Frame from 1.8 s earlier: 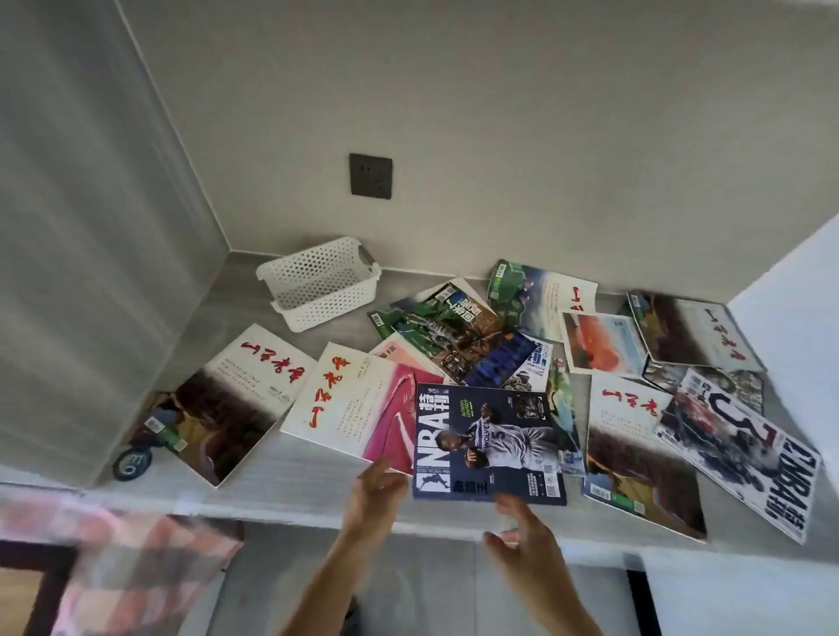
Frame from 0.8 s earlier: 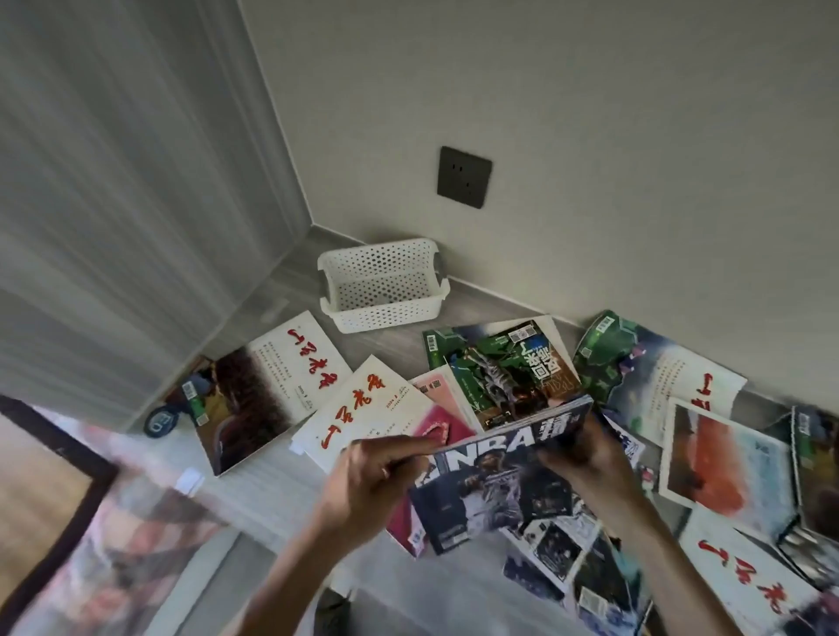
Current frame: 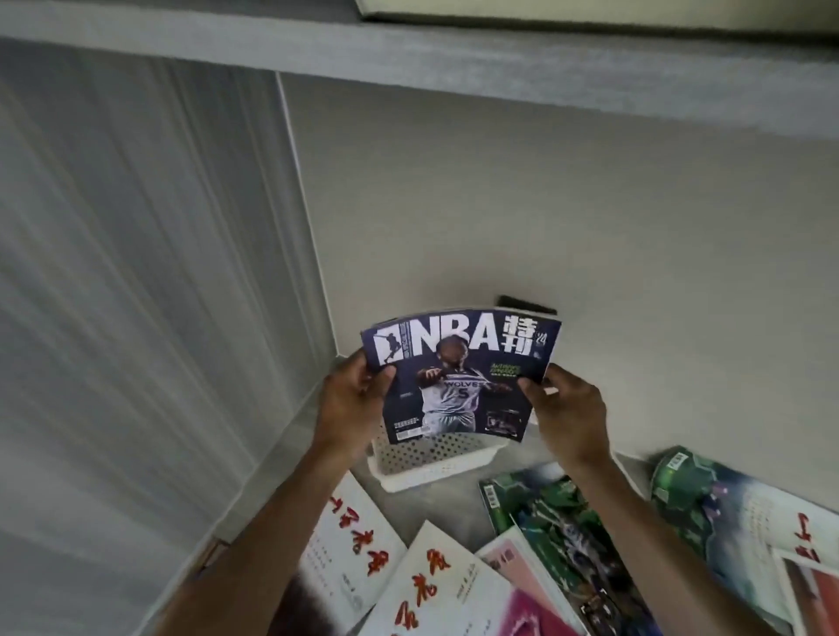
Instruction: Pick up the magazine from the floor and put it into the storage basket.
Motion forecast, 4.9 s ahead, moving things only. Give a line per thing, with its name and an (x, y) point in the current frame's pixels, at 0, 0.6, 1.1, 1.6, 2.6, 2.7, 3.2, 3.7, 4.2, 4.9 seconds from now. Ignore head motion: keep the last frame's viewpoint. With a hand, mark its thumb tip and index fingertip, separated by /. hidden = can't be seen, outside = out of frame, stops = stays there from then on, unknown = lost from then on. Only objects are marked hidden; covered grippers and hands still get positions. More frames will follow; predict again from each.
navy NBA magazine: (459, 374) (419, 357) (427, 428) (427, 428) (427, 428) (427, 428) hidden hidden hidden hidden
white and magenta magazine with red calligraphy: (459, 597) (459, 597) outside outside (429, 349) (425, 357) (416, 392) (416, 392) (416, 392) hidden
white and brown magazine with red calligraphy: (341, 557) (341, 557) (341, 557) (341, 557) (341, 557) (341, 557) (312, 578) (337, 602) (381, 549) (424, 390)
left hand: (395, 365)/(397, 355) (401, 383)/(395, 365) outside outside (368, 374)/(374, 367) (370, 376)/(375, 371) (290, 590)/(273, 529) (287, 620)/(275, 563) (310, 617)/(318, 598) (354, 407)/(361, 399)
right hand: (522, 377)/(521, 379) (486, 390)/(504, 377) outside/(520, 587) outside (489, 359)/(487, 361) (478, 366)/(478, 367) (444, 545)/(438, 528) outside/(401, 599) (417, 537)/(418, 522) (486, 368)/(477, 371)

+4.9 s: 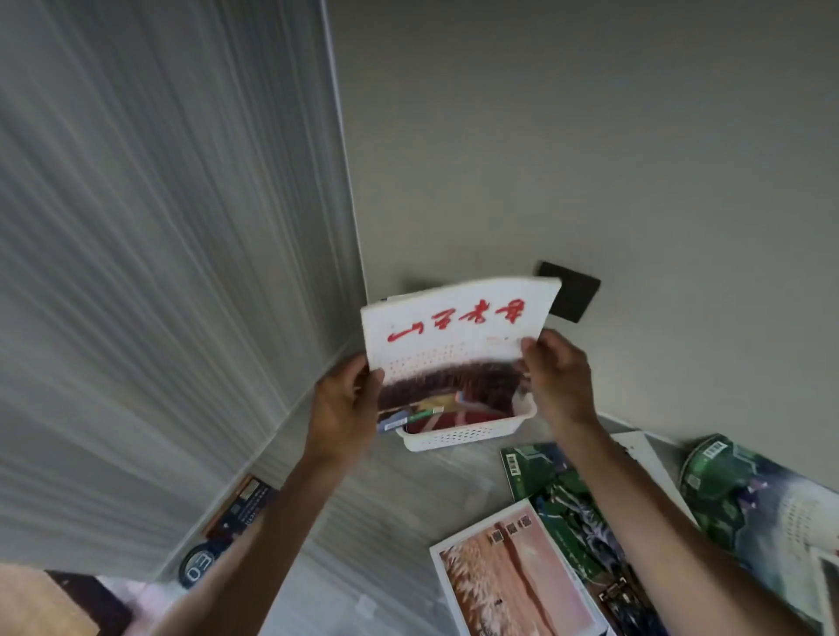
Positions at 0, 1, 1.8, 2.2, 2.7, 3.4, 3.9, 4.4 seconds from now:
dark green and brown NBA magazine with blue title: (596, 551) (645, 550) outside outside (545, 567) (426, 418) (465, 346) (449, 294)
left hand: (385, 363)/(392, 356) (484, 595)/(473, 543) outside/(561, 587) outside (447, 556)/(455, 529) (350, 443)/(360, 422) (404, 360)/(408, 347) (463, 549)/(459, 520)
right hand: (522, 335)/(511, 337) outside/(643, 588) outside outside (594, 588)/(597, 572) (499, 402)/(494, 396) (526, 344)/(524, 336) (586, 632)/(572, 580)

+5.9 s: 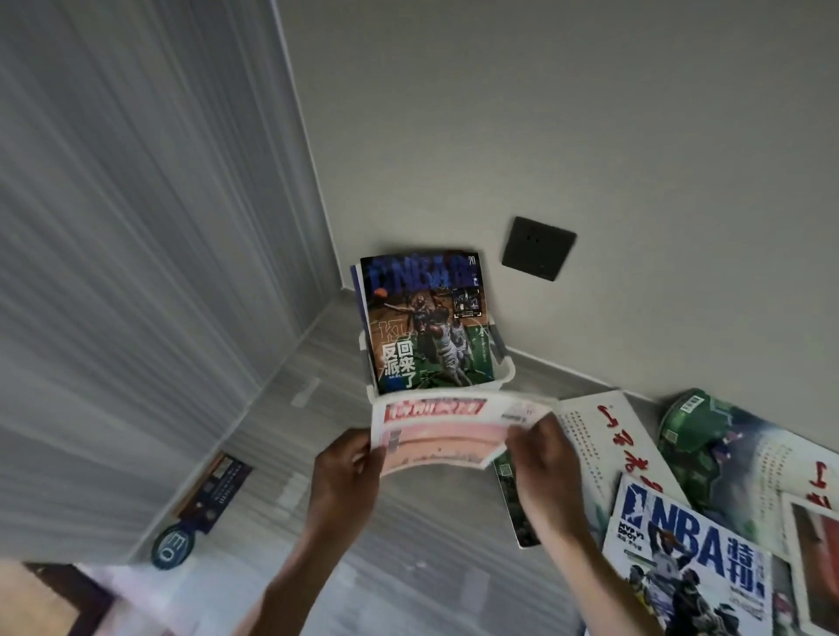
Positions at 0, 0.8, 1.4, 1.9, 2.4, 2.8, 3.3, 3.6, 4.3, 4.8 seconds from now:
small magazine with peach landscape cover: (452, 430) (426, 331) (426, 331) (426, 331) (426, 331) (426, 331) (426, 331) hidden hidden hidden
white NBA magazine with blue title: (688, 577) (688, 577) (679, 614) (675, 620) (524, 530) (472, 373) (435, 296) (429, 325) (428, 400) (424, 419)
white perforated storage basket: (446, 380) (446, 380) (446, 380) (446, 380) (446, 380) (446, 380) (446, 380) (446, 380) (420, 466) (415, 499)
left hand: (383, 446)/(401, 434) (428, 445)/(428, 424) (627, 631)/(609, 611) (630, 617)/(639, 608) (457, 503)/(471, 495) (398, 369)/(409, 349) (378, 280)/(379, 265) (376, 322)/(357, 298) (403, 505)/(403, 501) (392, 376)/(381, 359)
right hand: (513, 431)/(506, 419) (538, 460)/(543, 446) outside outside (600, 571)/(597, 552) (547, 382)/(538, 378) (502, 288)/(491, 290) (497, 333)/(516, 307) (455, 496)/(459, 502) (455, 385)/(461, 373)

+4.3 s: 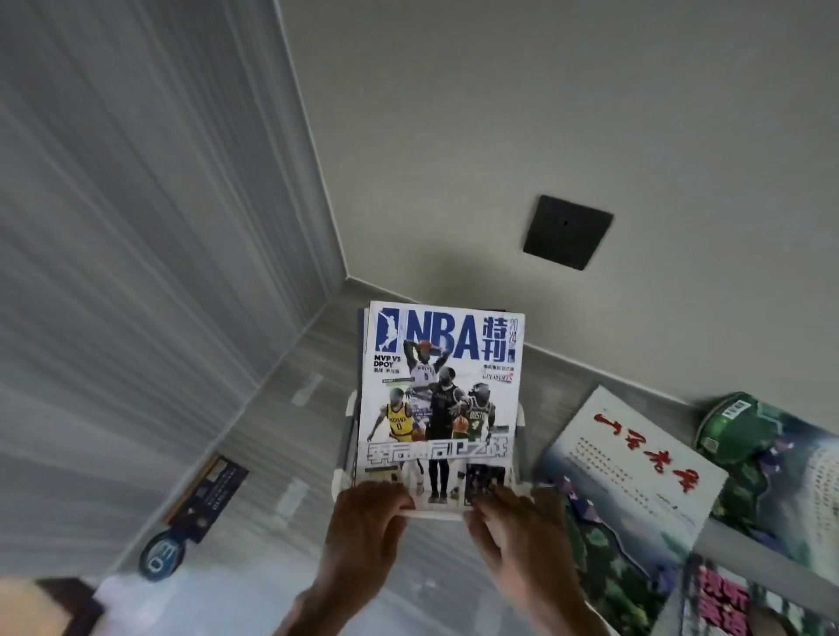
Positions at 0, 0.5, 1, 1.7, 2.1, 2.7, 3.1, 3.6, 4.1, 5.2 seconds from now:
white NBA magazine with blue title: (439, 404) (435, 426) (434, 410) (435, 427) (435, 427) (435, 427) (435, 427) (435, 427) hidden hidden
white and green lotus magazine: (623, 505) (623, 505) (623, 505) (629, 528) (618, 523) (781, 622) (631, 583) (441, 390) (424, 415) (424, 415)
magazine with woman and pink title: (760, 606) (760, 606) (760, 606) (760, 606) (760, 606) (760, 606) (760, 606) (760, 606) outside outside
white perforated storage basket: (430, 479) (422, 518) stops
left hand: (411, 522)/(411, 518) (399, 377)/(387, 357) (393, 392)/(381, 369) (575, 609)/(595, 575) (581, 558)/(539, 515) outside/(677, 613) (548, 605)/(570, 589) (368, 413)/(386, 389) outside/(602, 614) outside
right hand: (470, 515)/(474, 521) (470, 387)/(477, 374) (486, 389)/(495, 366) outside/(623, 595) outside outside/(794, 624) (684, 616)/(675, 620) (508, 413)/(497, 396) outside outside

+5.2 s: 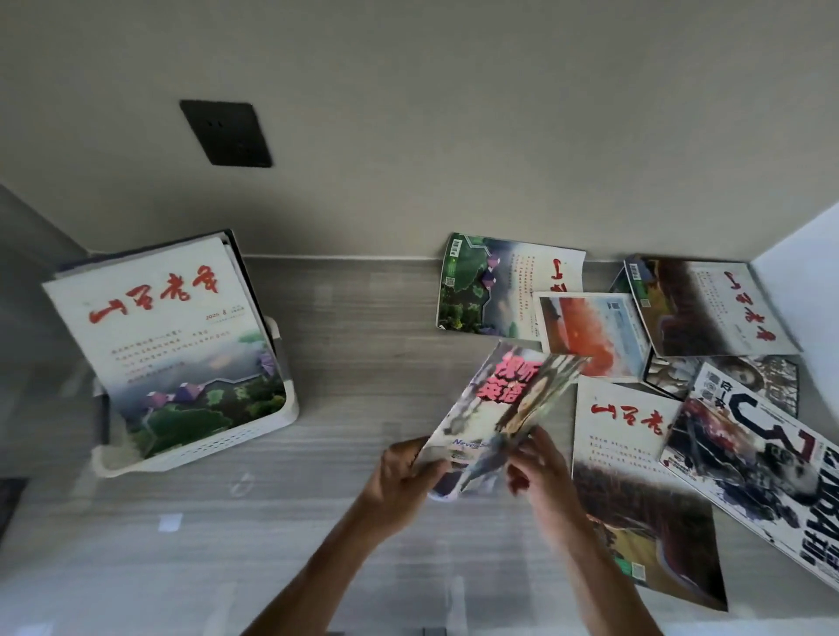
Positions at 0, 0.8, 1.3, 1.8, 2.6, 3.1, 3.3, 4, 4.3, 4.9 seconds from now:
magazine with woman and pink title: (496, 420) (179, 315) (190, 356) (190, 356) (190, 356) (190, 356) (190, 356) hidden hidden hidden
white and brown magazine with red calligraphy: (642, 485) (642, 485) (642, 485) (656, 493) (434, 484) (308, 435) (200, 363) (170, 349) stops
white NBA magazine with large 3: (760, 466) (760, 466) (760, 466) (760, 466) (760, 466) (760, 466) (760, 466) (760, 466) (760, 466) (786, 471)
left hand: (434, 454)/(452, 449) (26, 365)/(41, 353) (238, 421)/(224, 378) (512, 512)/(524, 475) (414, 498)/(415, 466) (247, 467)/(248, 441) (115, 407)/(119, 383) (89, 381)/(81, 363) (301, 419)/(297, 378) (604, 472)/(622, 446)
right hand: (498, 444)/(506, 427) (231, 327)/(221, 327) (371, 448)/(376, 428) (573, 550)/(602, 535) (439, 506)/(465, 456) (387, 439)/(371, 437) (304, 370)/(277, 361) (253, 339)/(247, 336) (405, 418)/(403, 406) (681, 469)/(689, 452)

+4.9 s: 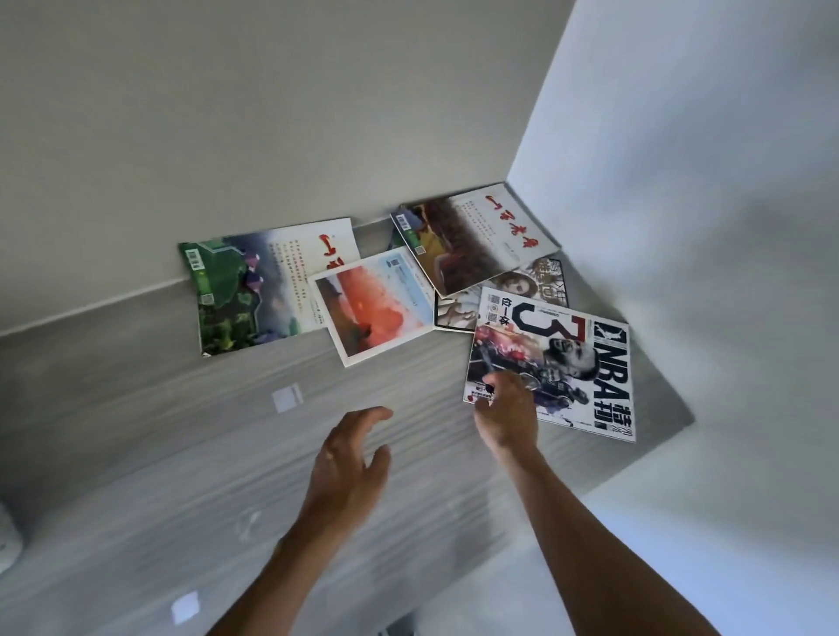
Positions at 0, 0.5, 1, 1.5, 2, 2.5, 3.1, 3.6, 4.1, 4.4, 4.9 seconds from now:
white NBA magazine with large 3: (551, 363) (549, 368) (250, 527) (193, 554) (44, 568) outside outside outside outside outside outside
white perforated storage basket: (8, 538) (8, 538) (8, 538) (8, 538) (8, 538) (8, 538) (8, 538) outside outside stops
left hand: (384, 446)/(394, 411) (336, 441)/(349, 417) (160, 573)/(136, 537) (107, 545)/(118, 544) outside outside outside outside outside outside outside
right hand: (480, 399)/(485, 379) (475, 412)/(476, 380) outside (278, 567)/(282, 527) (131, 511)/(132, 505) outside outside outside outside outside outside

